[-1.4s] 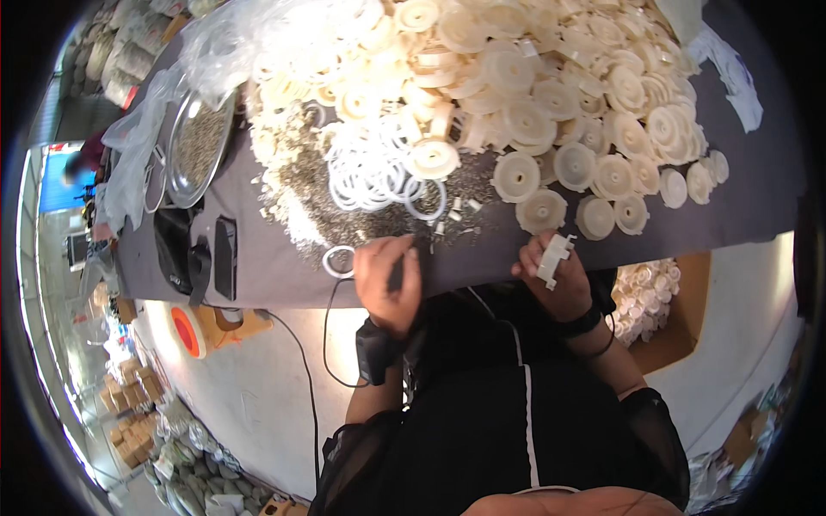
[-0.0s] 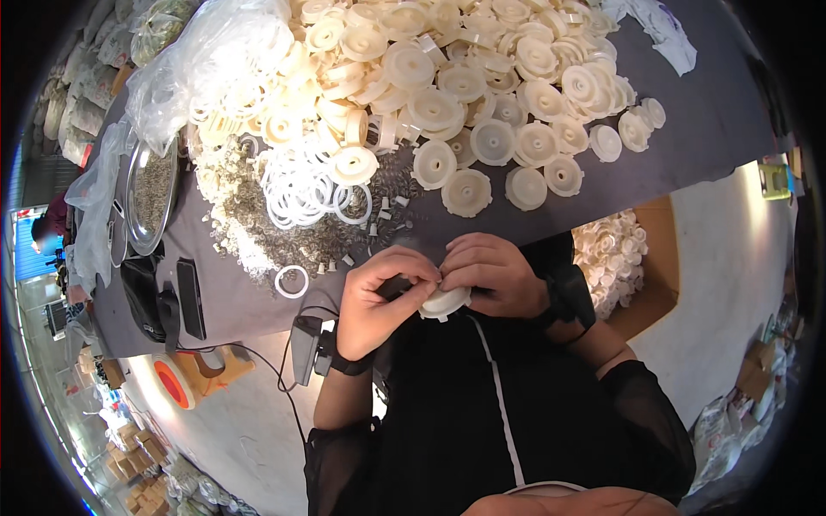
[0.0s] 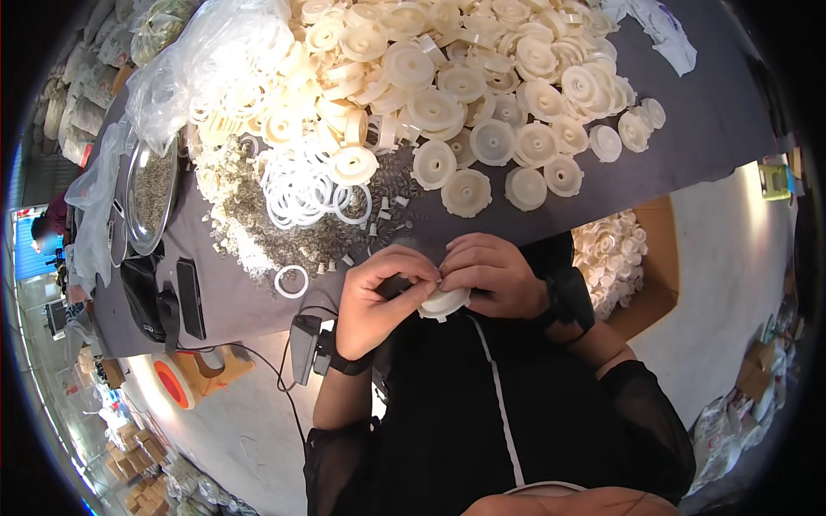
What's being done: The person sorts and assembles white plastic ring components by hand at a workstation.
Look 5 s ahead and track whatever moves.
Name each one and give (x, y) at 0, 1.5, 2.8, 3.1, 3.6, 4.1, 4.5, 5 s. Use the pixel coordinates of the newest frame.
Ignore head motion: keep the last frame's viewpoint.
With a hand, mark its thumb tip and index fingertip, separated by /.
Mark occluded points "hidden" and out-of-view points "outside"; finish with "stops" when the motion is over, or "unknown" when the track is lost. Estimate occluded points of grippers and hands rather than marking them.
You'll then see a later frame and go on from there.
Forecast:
cream round plastic cap: (444, 303) (450, 295) (456, 306) (457, 306) (462, 325) (479, 280) (576, 85) (576, 85)
left hand: (427, 285)/(431, 277) (449, 320)/(445, 270) (462, 325)/(451, 282) (469, 327)/(457, 284) (456, 328)/(451, 313) (469, 304)/(459, 264) (443, 280)/(429, 243) (370, 234)/(359, 213)
right hand: (456, 295)/(446, 283) (465, 295)/(458, 283) (473, 300)/(467, 292) (470, 300)/(470, 293) (473, 315)/(468, 307) (487, 285)/(489, 262) (576, 146)/(609, 108) (417, 236)/(407, 220)

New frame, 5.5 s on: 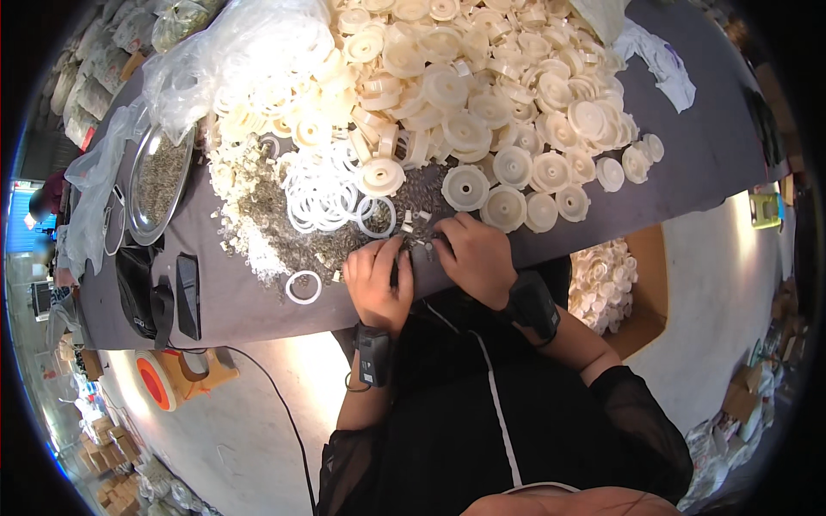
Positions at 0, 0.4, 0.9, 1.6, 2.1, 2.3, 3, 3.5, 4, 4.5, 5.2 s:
cream round plastic cap: (466, 130) (466, 130) (466, 130) (466, 130) (466, 130) (466, 130) (466, 130) (466, 130) (459, 141) (472, 193) (476, 224)
small white plastic plug: hidden hidden hidden (436, 219) (415, 253) (431, 249) (431, 258) (478, 226) (501, 205) (485, 203) hidden
small metal spring: hidden hidden (385, 270) (393, 266) (394, 259) (402, 256) (423, 258) hidden hidden hidden hidden
left hand: (403, 254)/(397, 237) (427, 260)/(428, 244) (386, 279)/(379, 268) (394, 277)/(387, 266) (395, 268)/(389, 255) (401, 268)/(396, 252) (422, 266)/(422, 250) (430, 237)/(428, 221) (448, 147)/(435, 129) (456, 203)/(454, 192) (458, 249)/(460, 220)
right hand: (440, 243)/(439, 231) (443, 251)/(437, 239) (428, 253)/(435, 238) (437, 224)/(436, 215) (422, 255)/(422, 247) (433, 249)/(429, 245) (432, 251)/(427, 247) (492, 226)/(473, 217) (512, 213)/(495, 195) (495, 212)/(480, 194) (480, 236)/(486, 204)

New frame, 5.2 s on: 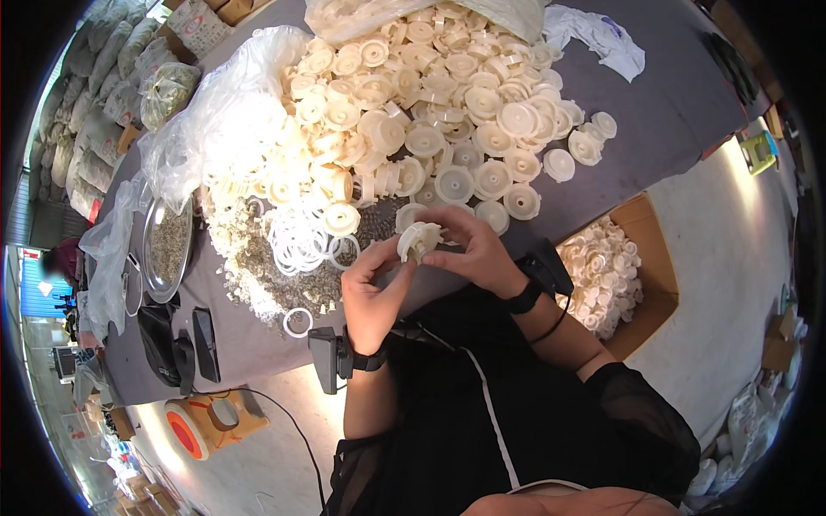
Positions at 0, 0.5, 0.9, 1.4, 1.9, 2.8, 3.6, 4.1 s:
cream round plastic cap: (419, 241) (421, 275) (450, 254) (442, 262) (425, 275) (407, 324) (402, 337) (403, 337)
left hand: (410, 266)/(407, 241) (416, 292)/(405, 262) (300, 314)/(299, 312) (264, 308)/(262, 307) (254, 303)/(254, 302) (394, 313)/(393, 304) (389, 322)/(392, 317) (387, 325)/(389, 319)
right hand: (426, 251)/(429, 222) (421, 284)/(422, 262) (445, 256)/(437, 243) (438, 268)/(434, 250) (421, 282)/(425, 265) (415, 323)/(409, 312) (420, 331)/(407, 325) (417, 333)/(409, 324)

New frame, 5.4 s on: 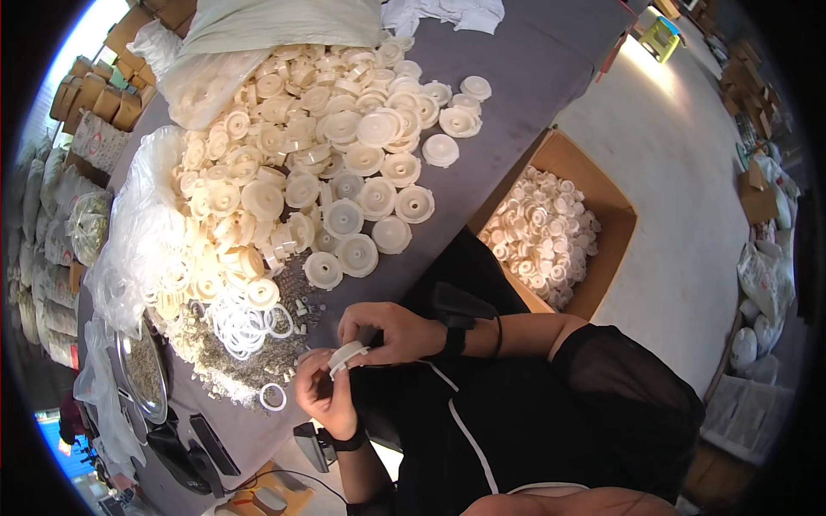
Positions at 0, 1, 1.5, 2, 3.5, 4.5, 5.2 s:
cream round plastic cap: (347, 356) (327, 163) stops
small white plastic plug: hidden hidden hidden hidden hidden (337, 319) (348, 259)
left hand: (345, 365)/(327, 356) (324, 342)/(317, 332) (283, 390)/(276, 388) (291, 382)/(283, 383) (335, 327)/(325, 316) (336, 327)/(312, 308) (275, 282)/(268, 268)
right hand: (354, 363)/(351, 345) (335, 251)/(325, 236) (340, 316)/(324, 297) (342, 323)/(327, 311) (345, 304)/(341, 299) (344, 319)/(341, 313) (357, 263)/(340, 252)

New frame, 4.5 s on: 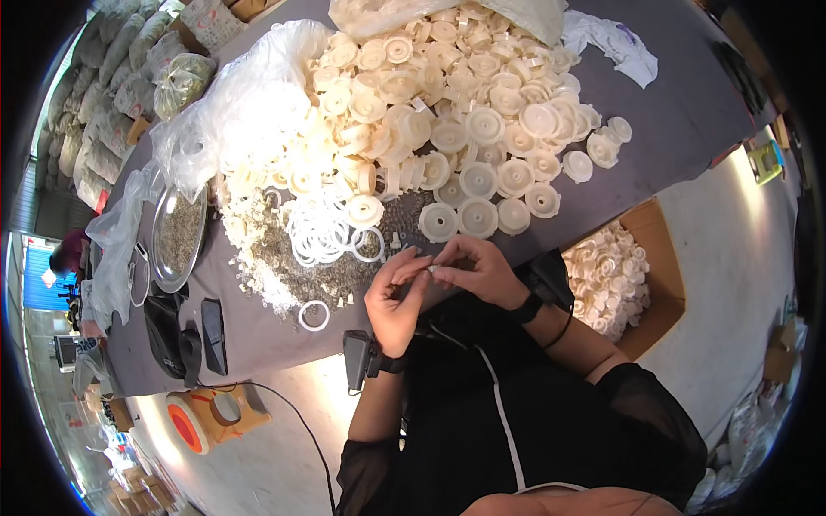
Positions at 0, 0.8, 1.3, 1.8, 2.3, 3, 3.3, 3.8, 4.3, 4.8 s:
cream round plastic cap: hidden (399, 178) (401, 239) (422, 251) (434, 262) (446, 275) (478, 223) (473, 242) (471, 250) (444, 324)
small white plastic plug: (431, 268) (476, 217) (425, 262) (427, 264) hidden hidden hidden hidden hidden hidden
left hand: (425, 276)/(412, 247) (391, 205)/(391, 189) (403, 252)/(387, 265) (413, 268)/(406, 252) (422, 281)/(417, 256) (439, 294)/(433, 266) (378, 276)/(374, 268) (407, 243)/(404, 239) (445, 260)/(438, 250) (428, 312)/(429, 302)
right hand: (439, 271)/(437, 265) (484, 226)/(471, 208) (434, 269)/(426, 253) (437, 271)/(426, 258) (440, 275)/(433, 243) (448, 280)/(446, 259) (487, 225)/(469, 222) (473, 245)/(466, 229) (473, 254)/(473, 236) (456, 316)/(448, 301)

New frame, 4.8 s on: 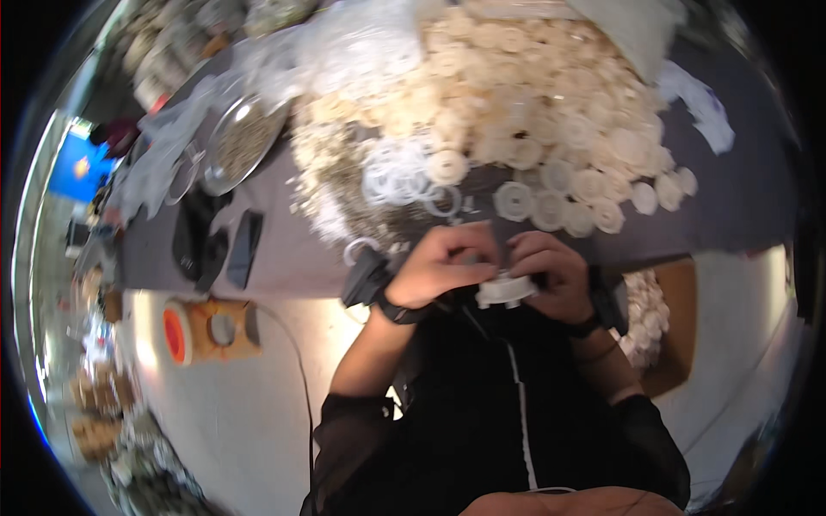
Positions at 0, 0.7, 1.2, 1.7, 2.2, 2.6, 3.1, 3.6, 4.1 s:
cream round plastic cap: (505, 290) (502, 295) (502, 285) (503, 299) (553, 225) (608, 126) stops
left hand: (494, 273)/(497, 266) (490, 275)/(494, 269) (490, 308)/(501, 266) (499, 313)/(497, 285) (489, 266)/(488, 242) (474, 226)/(477, 216) (349, 231)/(344, 224) (293, 211)/(288, 202) (303, 213)/(295, 209)
right hand: (514, 288)/(515, 270) (512, 295)/(513, 278) (514, 290)/(515, 275) (509, 296)/(520, 283) (556, 230)/(564, 217) (613, 176)/(605, 160) (487, 259)/(482, 252) (481, 266)/(477, 261) (481, 264)/(476, 258)

